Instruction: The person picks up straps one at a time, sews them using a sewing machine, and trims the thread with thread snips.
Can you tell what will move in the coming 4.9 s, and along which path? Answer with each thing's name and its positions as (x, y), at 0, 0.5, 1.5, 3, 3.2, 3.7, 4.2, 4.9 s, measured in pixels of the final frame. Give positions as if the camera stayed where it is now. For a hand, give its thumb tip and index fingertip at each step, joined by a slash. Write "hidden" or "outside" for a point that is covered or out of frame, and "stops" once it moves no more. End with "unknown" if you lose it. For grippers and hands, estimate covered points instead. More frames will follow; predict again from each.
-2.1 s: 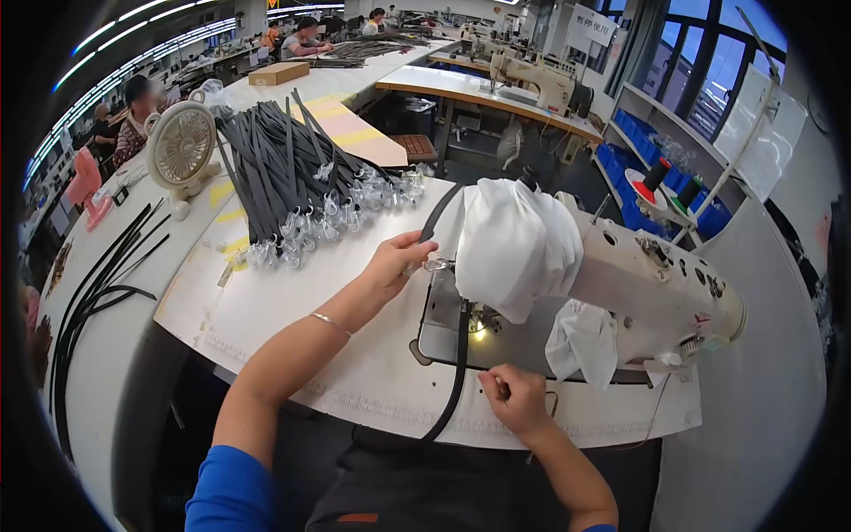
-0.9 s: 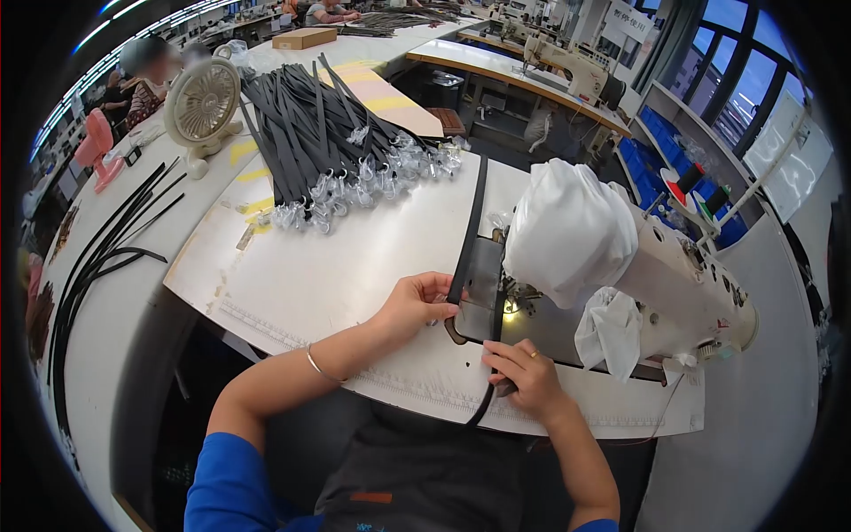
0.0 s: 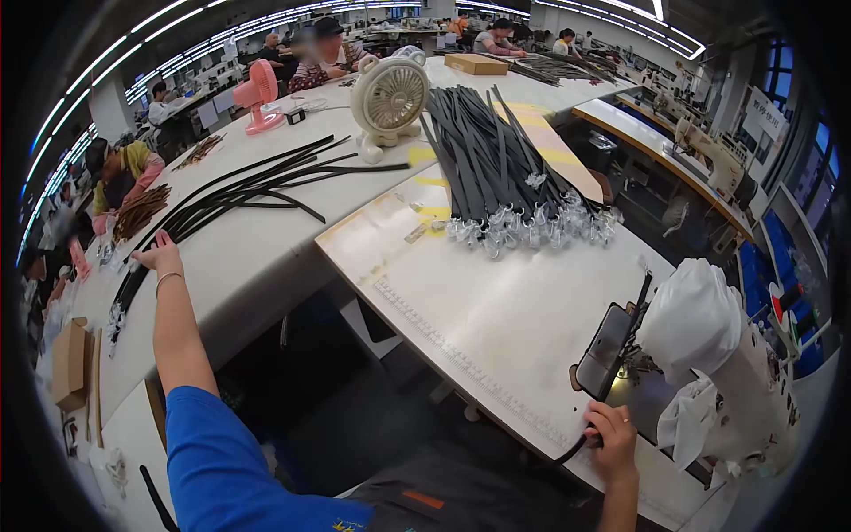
black strap with metal clasp: (598, 399) (592, 423) (601, 402) (608, 397) (608, 397) (609, 389) (611, 383) (618, 366)
left hand: (130, 251)/(153, 247) (316, 195)/(320, 181) (595, 384)/(609, 379) (596, 398)/(610, 385) (596, 398)/(610, 385) (592, 397)/(606, 382) stops

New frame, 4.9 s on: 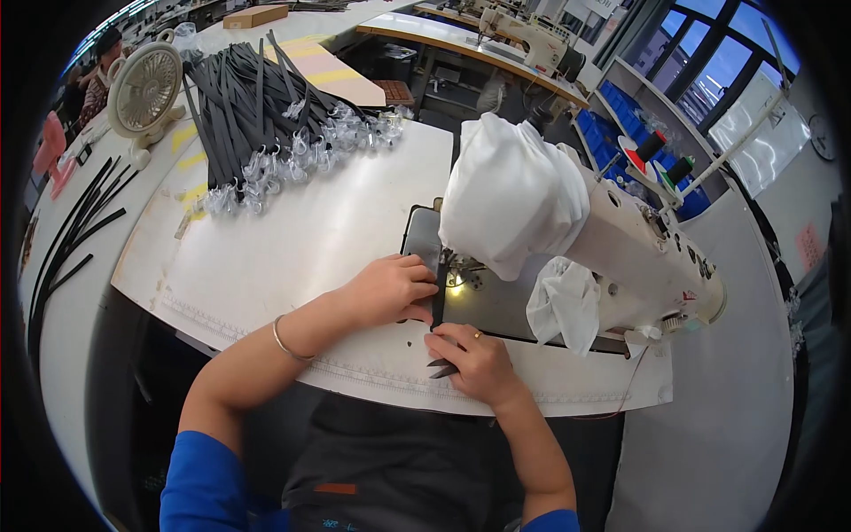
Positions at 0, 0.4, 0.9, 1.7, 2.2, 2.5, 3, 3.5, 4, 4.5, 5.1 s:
black strap with metal clasp: (440, 277) (442, 270) (444, 256) (456, 153) (456, 151) (454, 153) (404, 166) (401, 167) (401, 163) (401, 168) (399, 179)
thread snips: (443, 368) (457, 363) (492, 369) hidden hidden hidden hidden hidden hidden hidden hidden
left hand: (423, 319)/(434, 292) (424, 311)/(430, 300) (425, 278)/(433, 267) (437, 248)/(436, 250) (436, 251)/(438, 251) (438, 254)/(438, 253) (430, 271)/(427, 264) (430, 269)/(428, 262) (431, 265)/(429, 259) (432, 264)/(430, 258) (412, 296)/(408, 288)
right hand: (438, 355)/(435, 345) (454, 351)/(453, 336) (483, 354)/(487, 341) (734, 295)/(740, 290) (723, 304)/(719, 307) (719, 312)/(713, 312) (719, 313)/(711, 313) (726, 307)/(719, 308) (725, 309)/(718, 310) (730, 298)/(727, 301) (720, 308)/(712, 312)

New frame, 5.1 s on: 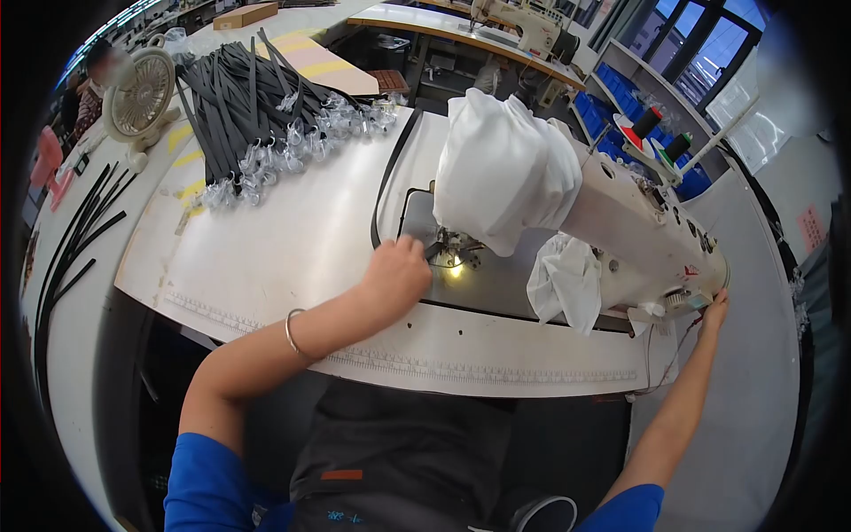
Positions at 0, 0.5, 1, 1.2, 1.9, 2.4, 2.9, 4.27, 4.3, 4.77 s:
black strap with metal clasp: (392, 162) (394, 188) (401, 203) (389, 255) (274, 420) (417, 411) (435, 387) (433, 306) stops
black strap with metal clasp: hidden hidden hidden hidden hidden hidden hidden (151, 185) (153, 200) (190, 301)
thread snips: hidden hidden (585, 345) (503, 355) (448, 342) (451, 366) (450, 354) stops
left hand: (411, 278)/(406, 270) (434, 308)/(437, 299) (432, 326)/(431, 302) (427, 362)/(424, 342) (393, 468)/(414, 442) (406, 453)/(414, 448) (420, 448)/(417, 437) (246, 245)/(257, 228) (253, 252)/(262, 237) (326, 415)/(339, 413)
right hand: (724, 286)/(716, 290) (722, 305)/(714, 302) (573, 326)/(574, 320) (496, 340)/(497, 328) (437, 333)/(433, 319) (435, 356)/(436, 347) (437, 340)/(429, 334) (433, 344)/(430, 335) stops

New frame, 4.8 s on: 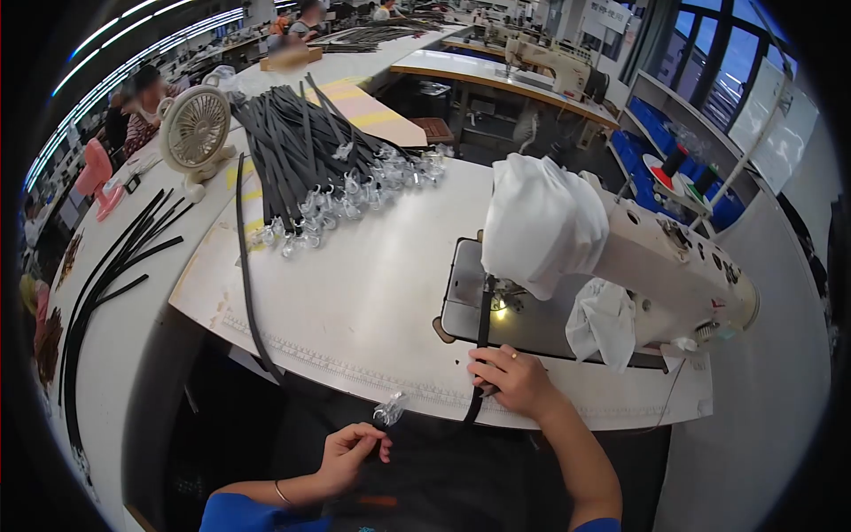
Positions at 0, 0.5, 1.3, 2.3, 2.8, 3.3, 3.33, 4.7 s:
black strap with metal clasp: (481, 346) (484, 337) (483, 333) (484, 319) (484, 308) (488, 293) stops
black strap with metal clasp: (253, 326) (390, 429) (436, 391) (439, 400) (441, 400) (439, 401) (439, 401) (469, 403)
thread snips: (488, 390) (488, 391) (488, 391) (488, 392) (492, 389) (504, 353) (504, 352) hidden
left hand: (373, 438)/(386, 436) (381, 433)/(420, 432) (453, 325)/(473, 315) (469, 345)/(479, 310) (472, 340)/(481, 313) (464, 326)/(482, 314) (464, 323)/(482, 311) (472, 318)/(482, 308)
right hand: (481, 381)/(477, 371) (480, 381)/(478, 370) (478, 381)/(476, 371) (477, 385)/(477, 371) (482, 379)/(482, 368) (500, 350)/(492, 331) (502, 347)/(492, 329) (759, 305)/(753, 310)

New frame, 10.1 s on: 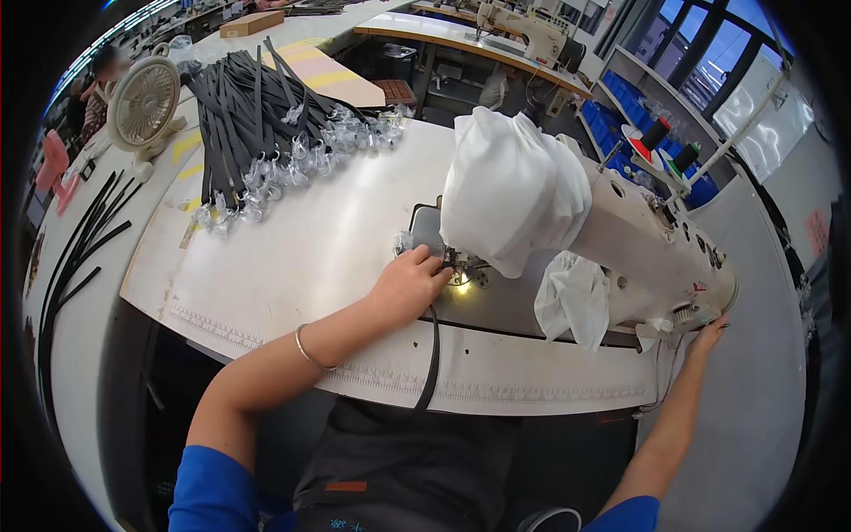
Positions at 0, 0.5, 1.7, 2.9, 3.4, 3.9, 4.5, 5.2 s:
black strap with metal clasp: (448, 258) (438, 201) hidden hidden hidden hidden hidden hidden
black strap with metal clasp: (429, 383) (402, 370) (419, 373) (418, 376) (417, 378) (420, 375) (412, 370) (415, 376)
left hand: (431, 287)/(446, 270) (420, 228)/(422, 222) (429, 293)/(449, 278) stops
right hand: (725, 313)/(715, 308) (737, 286)/(732, 291) (736, 270)/(737, 276) (733, 304)/(726, 302) (733, 300)/(726, 300) (726, 309)/(719, 307) (737, 282)/(735, 287) (728, 296)/(725, 299)

